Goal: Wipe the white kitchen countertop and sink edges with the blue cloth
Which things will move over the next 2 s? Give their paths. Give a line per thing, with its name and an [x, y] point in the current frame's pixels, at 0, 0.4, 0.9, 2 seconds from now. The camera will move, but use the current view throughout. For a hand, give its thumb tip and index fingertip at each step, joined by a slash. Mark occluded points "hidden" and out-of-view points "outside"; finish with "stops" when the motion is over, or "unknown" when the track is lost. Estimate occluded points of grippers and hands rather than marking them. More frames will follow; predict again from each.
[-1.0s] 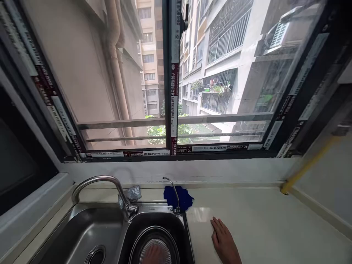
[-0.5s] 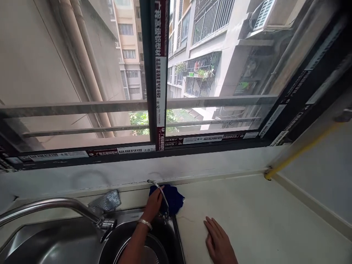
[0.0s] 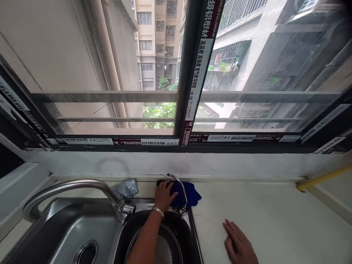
blue cloth: [181, 194] [153, 191] [139, 192] [190, 195]
left hand: [177, 192]/[174, 183] [147, 187]/[146, 182] [148, 183]/[138, 182] [191, 182]/[191, 177]

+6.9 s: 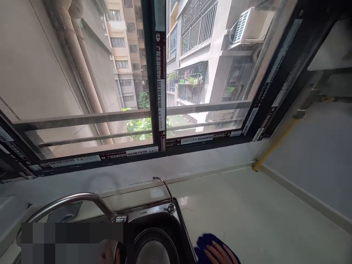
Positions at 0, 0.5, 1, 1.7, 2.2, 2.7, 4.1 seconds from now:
blue cloth: [212, 249] [189, 196] [153, 198] [167, 195] [207, 216] [166, 234] [114, 206]
right hand: outside/[203, 248] [184, 195]/[182, 189] [149, 202]/[145, 200] [166, 198]/[160, 193] [207, 222]/[204, 209] [166, 228]/[166, 224] [115, 215]/[110, 209]

